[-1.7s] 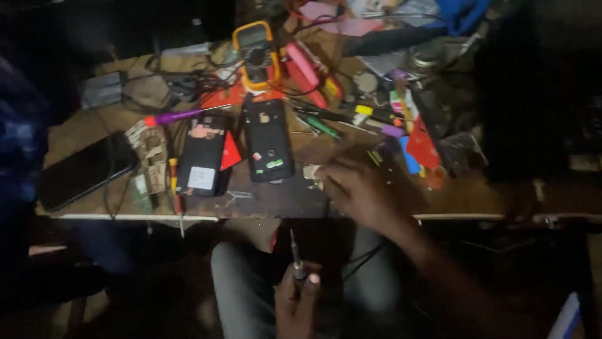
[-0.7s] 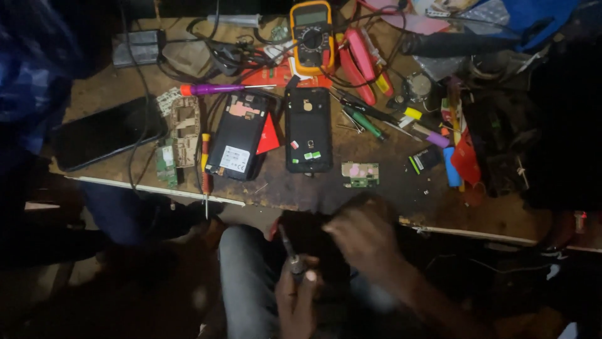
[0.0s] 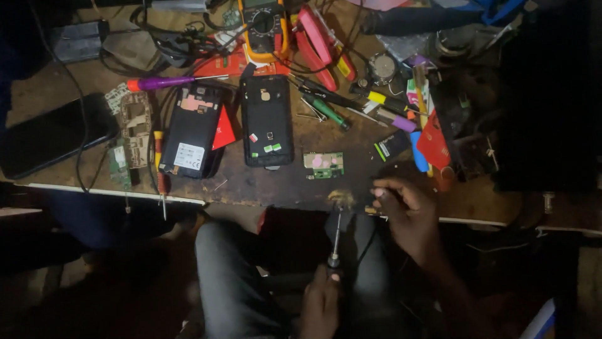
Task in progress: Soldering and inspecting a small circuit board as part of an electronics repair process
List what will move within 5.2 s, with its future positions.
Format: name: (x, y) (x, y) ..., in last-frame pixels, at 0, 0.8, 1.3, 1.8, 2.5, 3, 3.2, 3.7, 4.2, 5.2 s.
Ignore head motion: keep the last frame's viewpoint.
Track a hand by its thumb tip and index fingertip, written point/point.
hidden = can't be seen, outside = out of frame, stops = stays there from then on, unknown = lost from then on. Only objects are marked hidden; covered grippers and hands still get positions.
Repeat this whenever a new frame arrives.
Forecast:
soldering iron with black handle: (334, 263) (329, 246) (332, 248) (333, 248) (336, 246) (334, 245) (336, 247) (336, 246) (336, 247) (341, 249)
small thin metal blade: (372, 192) hidden hidden hidden hidden hidden hidden hidden hidden (369, 152)
left hand: (333, 276)/(339, 284) (333, 257)/(330, 267) (340, 258)/(328, 267) (344, 260)/(333, 265) (340, 256)/(340, 256) (333, 252)/(341, 260) (333, 255)/(346, 258) (330, 254)/(346, 260) (330, 255)/(344, 261) (341, 265)/(352, 257)
right hand: (382, 193)/(377, 184) (347, 200)/(347, 203) (350, 198)/(347, 204) (350, 205)/(350, 209) (346, 196)/(345, 200) (342, 194)/(346, 198) (344, 194)/(346, 198) (343, 192)/(341, 197) (350, 198)/(344, 207) (470, 306)/(458, 320)

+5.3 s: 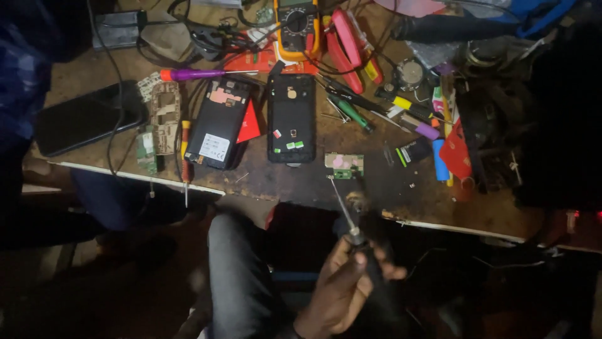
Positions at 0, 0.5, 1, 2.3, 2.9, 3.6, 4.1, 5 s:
soldering iron with black handle: (357, 237) (427, 241) (430, 231) (394, 209) (422, 249) (408, 250) stops
small green circuit board with pink pad: (344, 166) (344, 166) (350, 165) (332, 228) (323, 212) stops
left hand: (362, 256)/(368, 250) (422, 271)/(417, 250) (340, 171)/(344, 153) (333, 229)/(328, 229) (320, 210)/(321, 216) stops
right hand: (470, 303)/(457, 316) (446, 264)/(418, 267) (454, 251)/(419, 264) (389, 251)/(391, 237) (457, 254)/(436, 269) (434, 252)/(418, 263) (437, 255)/(418, 266) (433, 249)/(410, 267)

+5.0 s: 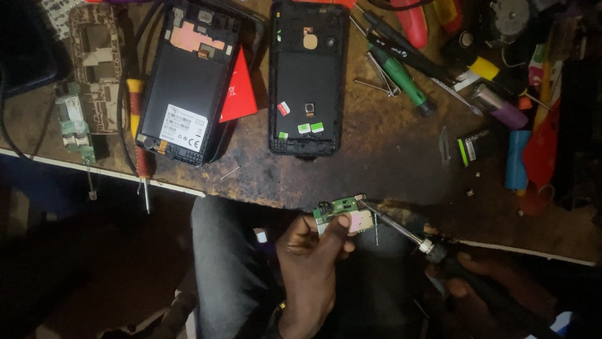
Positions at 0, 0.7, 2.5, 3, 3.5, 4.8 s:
soldering iron with black handle: (431, 249) (429, 251) (428, 252) (425, 256) (421, 262) (422, 261)
right hand: (464, 255)/(432, 273) (462, 276)/(467, 256) (452, 278)/(458, 277) (449, 299)/(450, 274) (429, 294)/(439, 282) (428, 293)/(440, 283)

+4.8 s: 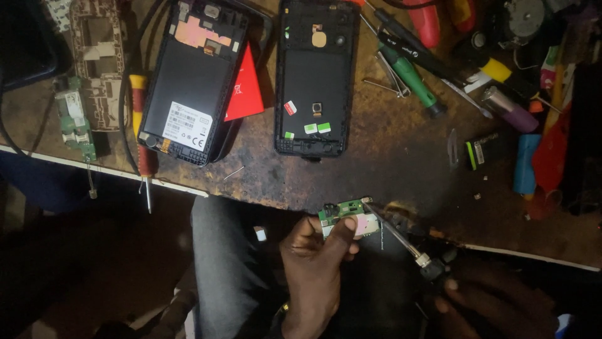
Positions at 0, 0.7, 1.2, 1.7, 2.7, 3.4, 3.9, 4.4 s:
right hand: (433, 296)/(445, 286) (435, 298)/(447, 285) (434, 297)/(447, 287) (436, 303)/(441, 291) (445, 316)/(444, 282) (447, 326)/(434, 300) (487, 301)/(452, 289) (480, 300)/(449, 288)

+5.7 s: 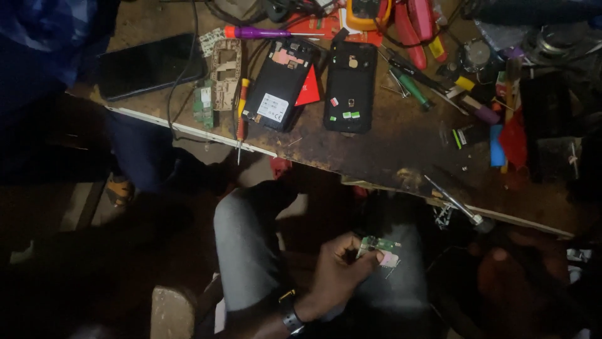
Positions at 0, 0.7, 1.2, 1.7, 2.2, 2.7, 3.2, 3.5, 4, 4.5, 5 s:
soldering iron with black handle: (481, 222) (484, 223) (484, 221) (481, 224) (480, 227) (479, 228) (479, 227) (478, 227) (477, 231) (468, 231) (447, 214)
small green circuit board with pink pad: (379, 251) (380, 252) (380, 249) (379, 249) (379, 248) (379, 249) (379, 249) (380, 250) (379, 250) (370, 231) (370, 182)
left hand: (383, 254)/(365, 262) (383, 256)/(368, 262) (382, 253)/(368, 260) (382, 252)/(368, 257) (382, 251)/(369, 258) (381, 251)/(370, 257) (382, 253)/(371, 257) (382, 252)/(371, 257) (381, 251)/(368, 259) (373, 234)/(362, 242) (369, 183)/(367, 192)
right hand: (505, 246)/(504, 239) (503, 249)/(500, 248) (503, 251)/(520, 235) (511, 241)/(491, 245) (505, 242)/(486, 249) (504, 249)/(495, 248) (496, 252)/(504, 245) (495, 251)/(497, 251) (507, 240)/(470, 257) (491, 254)/(475, 253) (474, 234)/(476, 216)

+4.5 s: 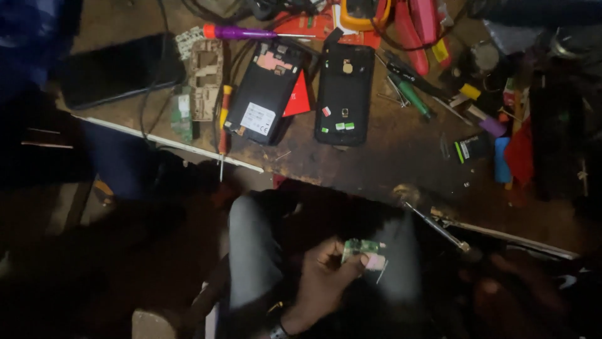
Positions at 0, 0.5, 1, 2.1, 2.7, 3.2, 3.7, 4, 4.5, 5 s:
soldering iron with black handle: (468, 250) (446, 233) (453, 238) (440, 231) (430, 233) (434, 245) (429, 238) (434, 255) (435, 252) (436, 260)
small green circuit board with pink pad: (364, 254) (364, 202) stops
left hand: (367, 257)/(355, 266) (363, 203)/(361, 213) (361, 206)/(361, 211) (360, 206)/(358, 217) stops
right hand: (492, 276)/(474, 273) (474, 257)/(476, 237) (481, 258)/(485, 242) (457, 254)/(464, 238) (451, 264)/(442, 249) (454, 277)/(454, 245) (449, 271)/(444, 247) (470, 280)/(455, 268) (468, 281)/(456, 257) (458, 279)/(454, 281)

